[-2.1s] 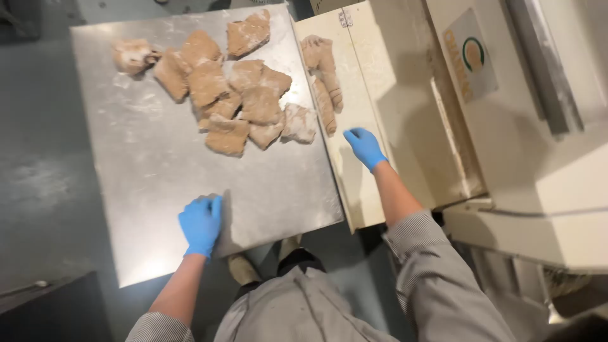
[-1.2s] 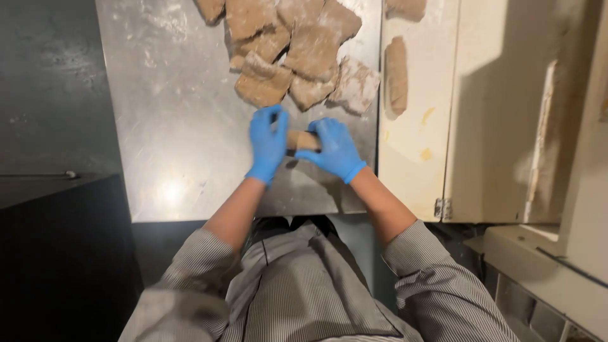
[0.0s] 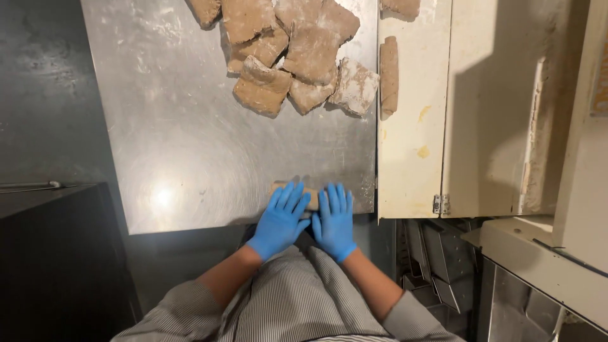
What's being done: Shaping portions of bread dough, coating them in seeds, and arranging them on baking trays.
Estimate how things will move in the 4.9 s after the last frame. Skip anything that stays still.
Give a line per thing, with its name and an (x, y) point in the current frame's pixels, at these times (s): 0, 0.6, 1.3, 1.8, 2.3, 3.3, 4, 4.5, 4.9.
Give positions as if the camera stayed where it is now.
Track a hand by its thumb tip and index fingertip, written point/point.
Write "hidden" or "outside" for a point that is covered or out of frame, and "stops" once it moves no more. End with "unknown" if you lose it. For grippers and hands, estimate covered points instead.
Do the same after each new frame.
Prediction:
tapered dough roll: (310, 198) (314, 203) (317, 176) (317, 176) (311, 172) (433, 315) outside outside outside
stainless steel table: (237, 90) (237, 90) (215, 76) (232, 81) (241, 94) stops
cream hinged machine flap: (414, 95) (414, 95) (414, 109) (387, 138) (389, 156) (447, 162) (505, 283) stops
left hand: (305, 214)/(302, 186) (296, 229)/(308, 202) (109, 118)/(122, 118) (119, 118)/(121, 122) (315, 182)/(317, 158) (437, 285)/(448, 293) outside outside outside
right hand: (313, 215)/(322, 190) (313, 224)/(324, 195) (382, 225)/(387, 231) (386, 267)/(397, 281) (384, 275)/(386, 277) (406, 279)/(401, 268) outside outside outside

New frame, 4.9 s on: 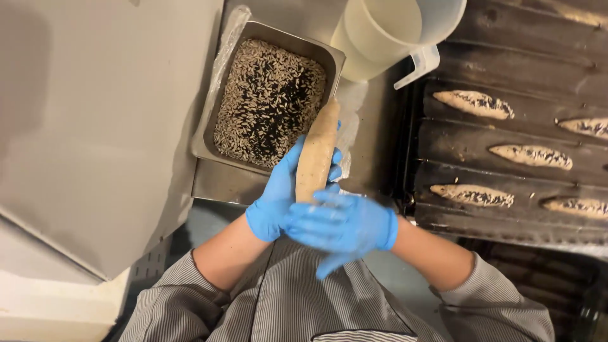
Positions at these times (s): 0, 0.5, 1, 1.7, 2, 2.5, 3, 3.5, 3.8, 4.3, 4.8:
tapered dough roll: (316, 160) (282, 101) (283, 98) (548, 132) (594, 79) (562, 69) (582, 137) hidden hidden hidden hidden
cream hinged machine flap: (52, 304) (52, 304) (52, 304) (52, 304) (52, 304) (52, 304) (52, 304) (52, 304) (52, 304) outside outside
left hand: (304, 137)/(335, 157) (289, 99)/(281, 76) (285, 86)/(278, 86) (541, 96)/(526, 131) (601, 71)/(569, 88) (521, 83)/(542, 51) (362, 239)/(347, 217) outside outside outside outside
right hand: (319, 278)/(294, 231) (321, 238)/(326, 186) (378, 216)/(395, 188) (539, 145)/(556, 111) (576, 90)/(589, 65) (557, 89)/(560, 66) (502, 152)/(487, 141) outside outside (109, 288)/(126, 268) (70, 220)/(83, 201)

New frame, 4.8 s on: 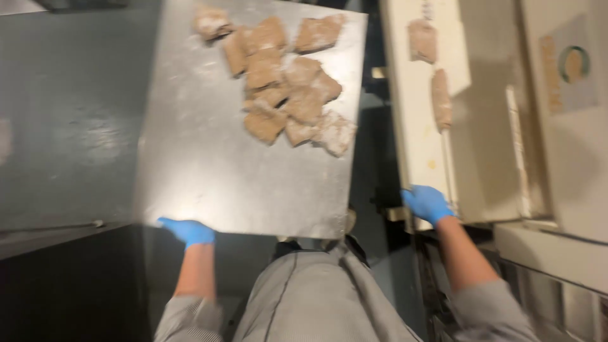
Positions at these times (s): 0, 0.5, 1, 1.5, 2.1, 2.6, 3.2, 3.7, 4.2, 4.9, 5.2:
tapered dough roll: (441, 99) (441, 99) (359, 127) (278, 190) (273, 181) (282, 176) (305, 181) (425, 317) outside outside outside
cream hinged machine flap: (416, 109) (415, 222) stops
left hand: (157, 218)/(171, 194) (171, 211)/(193, 212) (218, 223)/(229, 244) (284, 191)/(292, 172) (278, 199)/(282, 174) (288, 170)/(280, 145) (291, 199)/(304, 164) (371, 255)/(378, 280) outside outside outside
right hand: (402, 193)/(412, 197) (395, 133)/(416, 135) (364, 144)/(373, 134) (290, 183)/(298, 170) (279, 191)/(300, 168) (301, 172)/(321, 156) (335, 175)/(360, 158) outside outside outside outside

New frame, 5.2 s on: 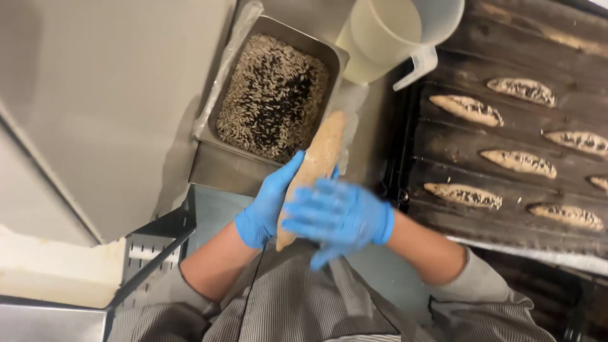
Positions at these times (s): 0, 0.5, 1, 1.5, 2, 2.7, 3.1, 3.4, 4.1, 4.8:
tapered dough roll: (313, 176) (301, 106) (270, 113) (495, 156) outside outside hidden hidden hidden hidden
left hand: (300, 150)/(334, 158) (310, 103)/(302, 75) (275, 87)/(275, 98) (512, 114)/(522, 146) outside (594, 176)/(598, 146) (325, 325)/(311, 311) outside outside outside
right hand: (314, 256)/(297, 213) (348, 237)/(365, 186) (417, 235)/(441, 207) (549, 176)/(583, 135) outside outside (434, 210)/(426, 196) (216, 302)/(201, 297) outside outside

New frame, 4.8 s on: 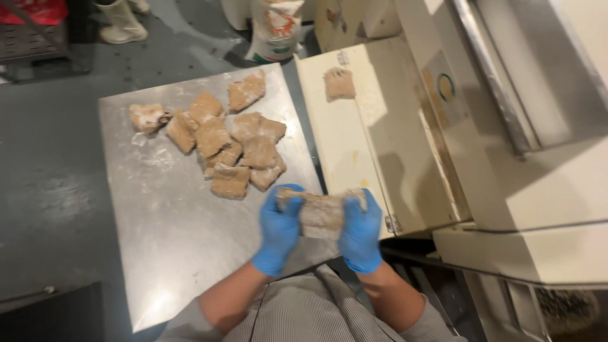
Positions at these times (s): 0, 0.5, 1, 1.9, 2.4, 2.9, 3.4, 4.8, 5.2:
flat ridged dough piece: (339, 85) (339, 85) (339, 85) (339, 85) (339, 85) (338, 86) (308, 150) (405, 210) (415, 177)
flour-covered dough piece: (321, 214) (393, 236) (434, 181) (471, 147) hidden hidden hidden hidden hidden
left hand: (297, 197)/(300, 192) (410, 207)/(361, 154) (405, 204)/(397, 186) (369, 190)/(350, 142) (278, 203)/(264, 179) (276, 232)/(260, 214) (295, 158)/(274, 135) (398, 208)/(396, 185) (414, 185)/(401, 161)
right hand: (349, 198)/(341, 198) (418, 228)/(379, 202) (487, 182)/(455, 160) (471, 137)/(477, 120) (497, 61)/(516, 51) (340, 93)/(354, 87) (321, 144)/(320, 133) (448, 177)/(426, 173) (422, 183)/(422, 173)

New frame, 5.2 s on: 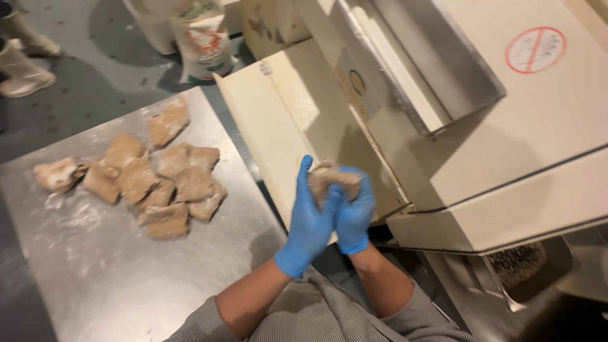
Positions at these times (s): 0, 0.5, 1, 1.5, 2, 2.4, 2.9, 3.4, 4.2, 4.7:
flat ridged dough piece: (333, 181) (436, 60) (400, 65) (400, 65) hidden hidden hidden hidden hidden hidden
square brown dough piece: (195, 183) (195, 183) (194, 181) (206, 181) (269, 219) (296, 292) (306, 241) (316, 194) (405, 70) hidden
left hand: (332, 190)/(318, 168) (259, 187)/(242, 162) (207, 171)/(193, 153) (208, 188)/(201, 181) (243, 208)/(246, 200) (281, 261)/(283, 248) (311, 246)/(309, 211) (301, 193)/(297, 180) (216, 248)/(216, 235) (205, 284)/(207, 270)
right hand: (339, 186)/(342, 173) (446, 68)/(455, 57) (414, 117)/(415, 104) (308, 207)/(304, 191) (291, 214)/(292, 211) (319, 268)/(302, 251) (321, 209)/(316, 200) (329, 202)/(332, 193) (415, 70)/(416, 68) (263, 160)/(275, 161)

